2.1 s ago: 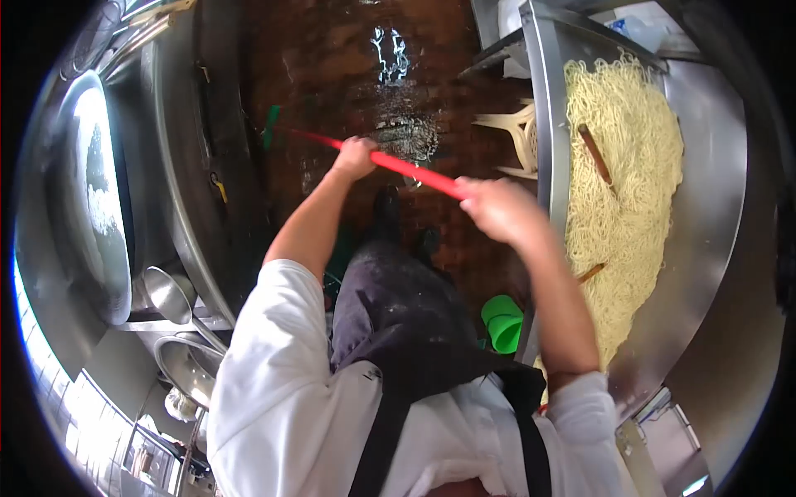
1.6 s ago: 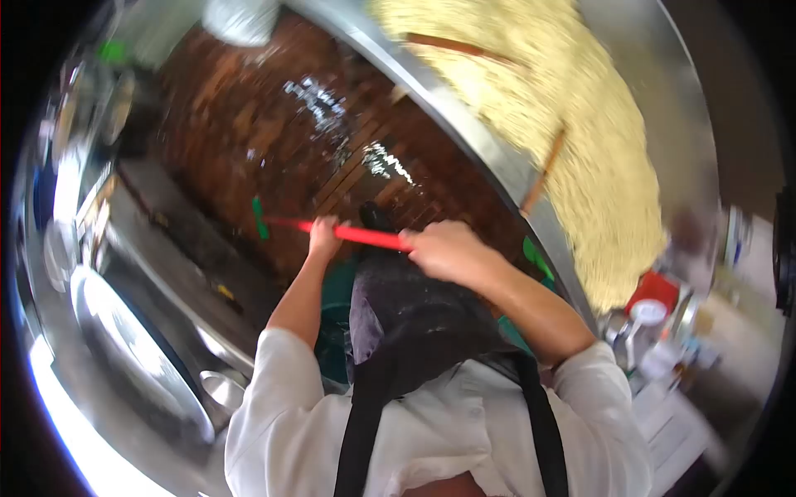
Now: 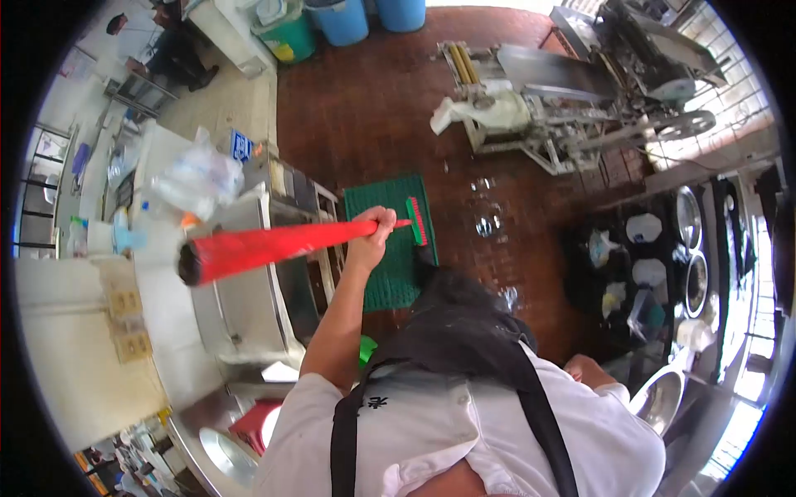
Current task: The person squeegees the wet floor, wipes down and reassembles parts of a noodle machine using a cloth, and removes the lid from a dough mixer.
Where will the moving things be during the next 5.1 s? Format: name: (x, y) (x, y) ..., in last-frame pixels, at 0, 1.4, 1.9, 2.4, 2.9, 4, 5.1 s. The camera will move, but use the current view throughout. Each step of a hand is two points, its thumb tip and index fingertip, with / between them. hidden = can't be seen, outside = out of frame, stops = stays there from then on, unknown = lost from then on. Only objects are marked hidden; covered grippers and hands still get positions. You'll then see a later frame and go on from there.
red-handled floor squeegee: (367, 227) outside outside outside outside hidden hidden
left hand: (390, 214)/(385, 229) outside outside outside outside outside (393, 111)/(397, 116)
right hand: (567, 359)/(567, 357) outside outside outside outside outside (288, 80)/(287, 95)

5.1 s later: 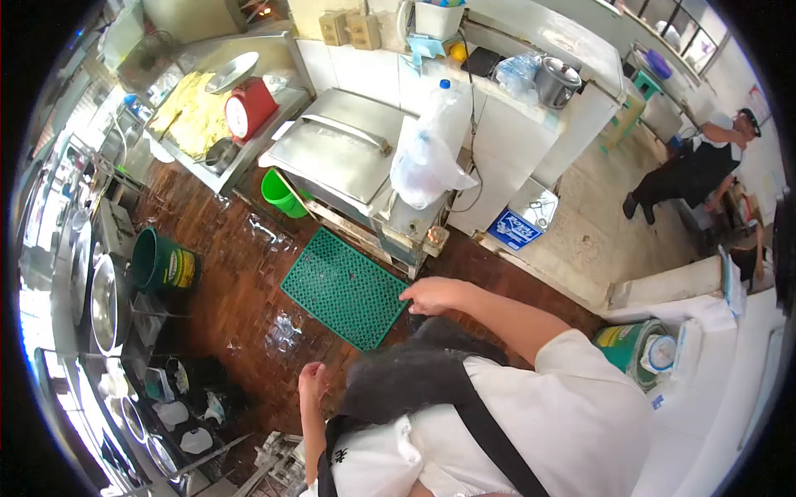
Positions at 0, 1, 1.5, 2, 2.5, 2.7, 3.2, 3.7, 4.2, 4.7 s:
steel mixer lid with handle: (342, 140) (342, 140) (342, 140) (342, 140) (345, 142) (346, 143) (332, 116) (355, 93) (347, 110) (348, 147)
left hand: (322, 364)/(322, 364) (281, 215)/(281, 212) (316, 212)/(315, 205) (295, 167)/(300, 173) (292, 161)/(294, 167) (295, 163)/(295, 168) (284, 111)/(283, 115) (312, 70)/(316, 77) (303, 93)/(307, 94) (303, 169)/(301, 176)
right hand: (411, 311)/(402, 298) (351, 238)/(357, 228) (390, 235)/(392, 227) (379, 230)/(382, 221) (359, 209)/(377, 203) (353, 206)/(368, 201) (360, 212)/(379, 206) (360, 204)/(373, 202) (365, 210)/(374, 204) (377, 209)/(386, 204)

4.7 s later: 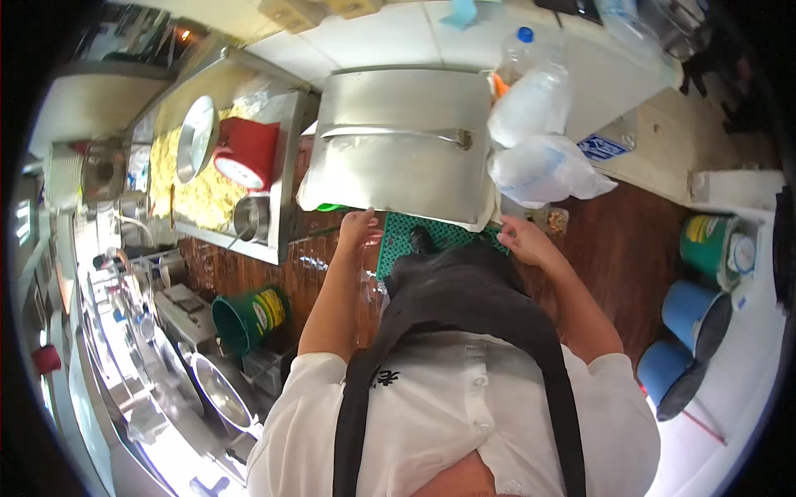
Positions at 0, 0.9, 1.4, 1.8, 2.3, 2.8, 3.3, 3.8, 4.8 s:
left hand: (370, 209)/(370, 213) (326, 177)/(326, 167) (315, 164)/(318, 152) (342, 167)/(334, 131) (363, 162)/(345, 128) (381, 200)/(351, 161) (393, 201)/(365, 162) (399, 198)/(373, 158) (382, 209)/(355, 175)
right hand: (499, 238)/(502, 219) (403, 211)/(410, 185) (374, 223)/(386, 198) (388, 227)/(400, 200) (447, 236)/(452, 208) (475, 235)/(473, 207) (479, 244)/(478, 219) (480, 250)/(482, 226) (469, 234)/(468, 212)

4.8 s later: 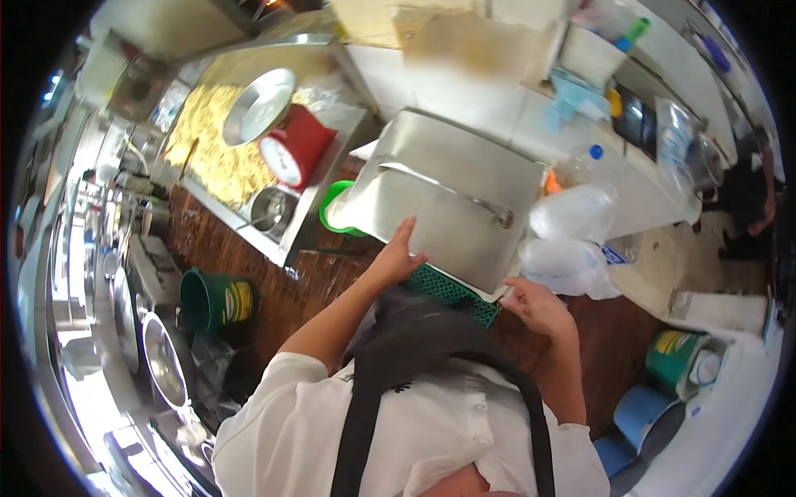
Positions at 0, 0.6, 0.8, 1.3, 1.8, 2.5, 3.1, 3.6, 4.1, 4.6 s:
left hand: (425, 256)/(409, 216) (355, 253)/(356, 241) (354, 257)/(359, 246) (470, 348)/(479, 337) (568, 440)/(572, 432) outside outside outside outside outside
right hand: (505, 305)/(507, 285) (394, 286)/(404, 268) (376, 301)/(392, 285) (467, 420)/(481, 411) outside outside outside outside outside outside

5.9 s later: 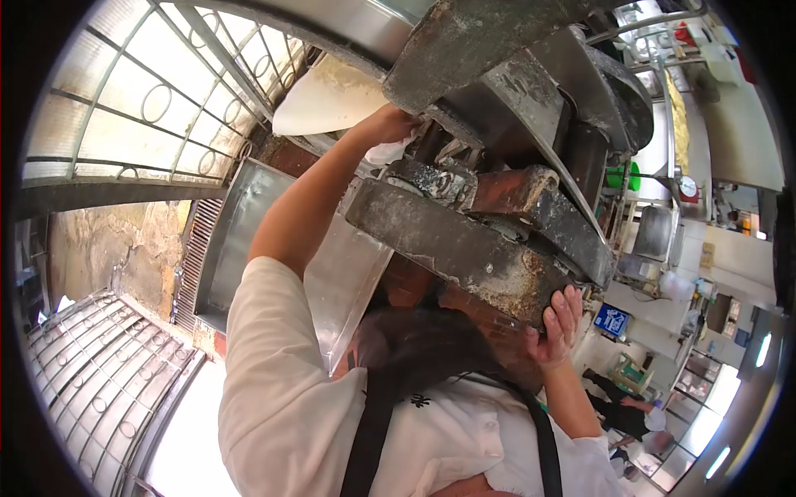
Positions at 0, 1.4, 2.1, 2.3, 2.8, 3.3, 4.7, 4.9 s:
large white cloth with faint blue print: (388, 149) (316, 150) (179, 239) (252, 246) (328, 264) (322, 327) (582, 247) (580, 277)
white cloth with dark blue markings: hidden (294, 194) (220, 389) (157, 278) (277, 285) (194, 293) (196, 259) (226, 230)
cream plastic pitcher: (326, 99) (367, 91) stops
left hand: (419, 123)/(422, 121) (277, 163)/(280, 143) (169, 277)/(167, 232) (130, 259)/(129, 226) (310, 290)/(278, 252) (167, 307)/(189, 290) (188, 248)/(177, 221) (199, 192)/(199, 178)

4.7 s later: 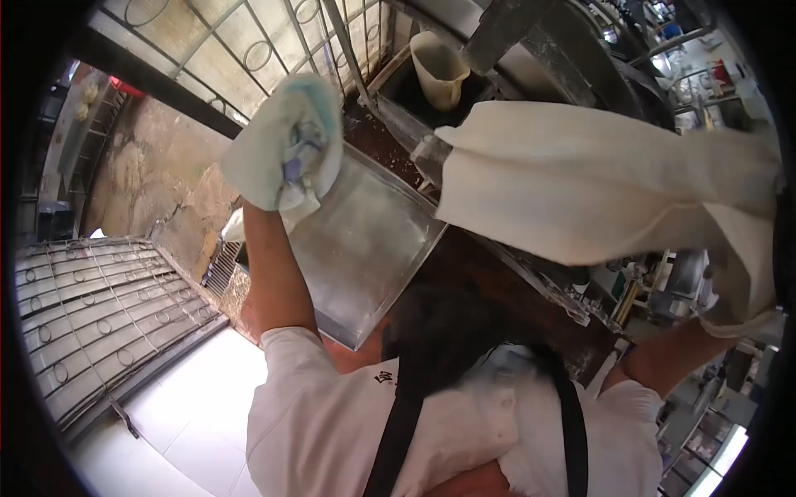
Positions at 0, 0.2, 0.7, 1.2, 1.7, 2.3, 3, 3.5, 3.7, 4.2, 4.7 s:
large white cloth with faint blue print: (609, 186) (611, 219) (593, 215) (588, 231) (580, 188) (497, 134) outside outside (524, 25) outside (572, 71)
white cloth with dark blue markings: (289, 147) (323, 132) (404, 89) (382, 102) stops
left hand: (290, 129)/(285, 111) (312, 95)/(313, 89) (368, 0)/outside (393, 68)/(386, 62) (533, 176)/(539, 120) (526, 158)/(522, 119) outside outside outside outside outside
right hand: (763, 262)/(756, 246) (754, 281)/(746, 268) (749, 291)/(744, 285) (734, 318)/(724, 313) (630, 217)/(628, 193) (523, 166)/(544, 108) unknown

